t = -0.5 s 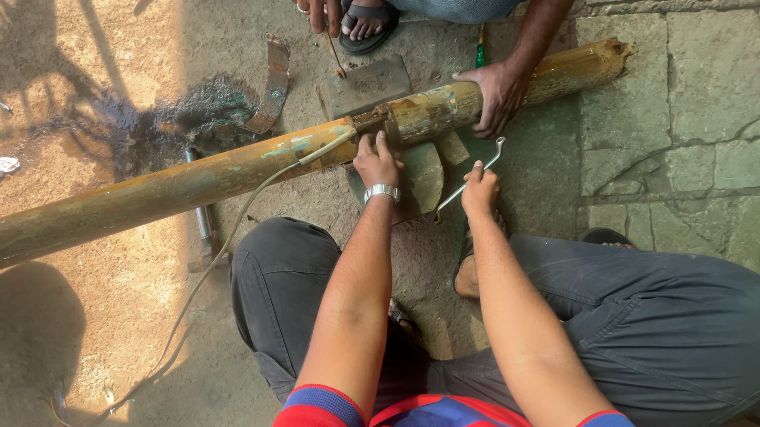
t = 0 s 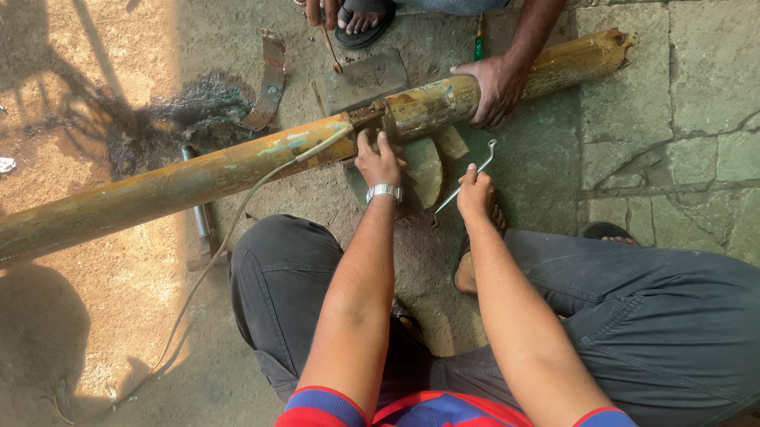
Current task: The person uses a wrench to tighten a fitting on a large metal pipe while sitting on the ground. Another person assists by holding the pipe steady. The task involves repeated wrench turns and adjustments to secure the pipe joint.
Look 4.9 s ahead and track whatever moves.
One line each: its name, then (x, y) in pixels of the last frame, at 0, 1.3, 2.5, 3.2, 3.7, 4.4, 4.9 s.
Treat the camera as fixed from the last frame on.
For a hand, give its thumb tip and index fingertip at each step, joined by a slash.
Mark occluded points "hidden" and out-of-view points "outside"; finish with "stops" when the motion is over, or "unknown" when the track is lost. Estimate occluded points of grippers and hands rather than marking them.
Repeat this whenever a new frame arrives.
silver ring wrench: (467, 181) (461, 186) (448, 218) (438, 209) stops
long rusty yellow metal pipe with cable: (327, 140) (326, 140) (326, 144) (327, 147) (333, 154) stops
left hand: (381, 130)/(370, 128) (379, 129)/(370, 129) (347, 201)/(341, 207) (294, 163)/(293, 154) (285, 186)/(286, 177) (267, 143)/(277, 181) (274, 159)/(274, 158)
right hand: (471, 160)/(461, 180) (465, 162)/(456, 182) (453, 201)/(459, 206) (514, 112)/(497, 107) (548, 84)/(509, 72) (537, 60)/(494, 69) (533, 88)/(497, 72)

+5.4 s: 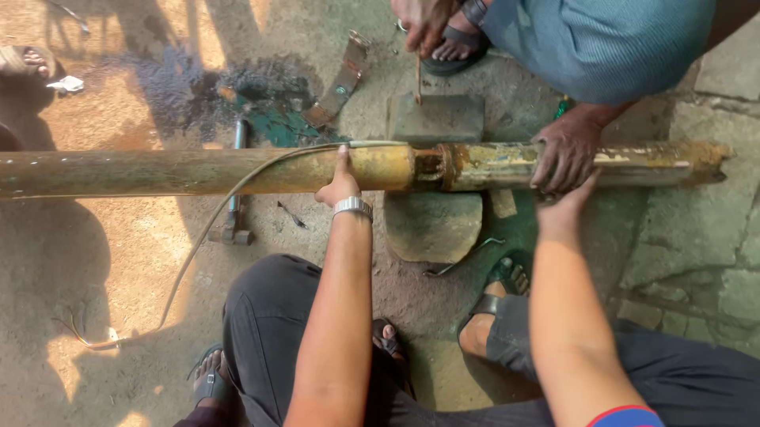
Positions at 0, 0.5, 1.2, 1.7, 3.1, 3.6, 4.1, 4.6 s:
silver ring wrench: (467, 257) (464, 259) (433, 204) (433, 197) (415, 197) (470, 228) (449, 215) (429, 219)
left hand: (344, 147)/(321, 187) (400, 172)/(371, 164) (438, 173)/(431, 159) (433, 166)/(433, 154) (422, 136)/(418, 128) (429, 170)/(426, 179) (433, 160)/(423, 150) (428, 165)/(420, 147)
right hand: (595, 165)/(569, 153) (495, 231)/(491, 236) (434, 188)/(430, 184) (433, 185)/(424, 183) (410, 221)/(409, 212) (440, 196)/(436, 194) (453, 221)/(446, 214) (418, 244)/(430, 235)

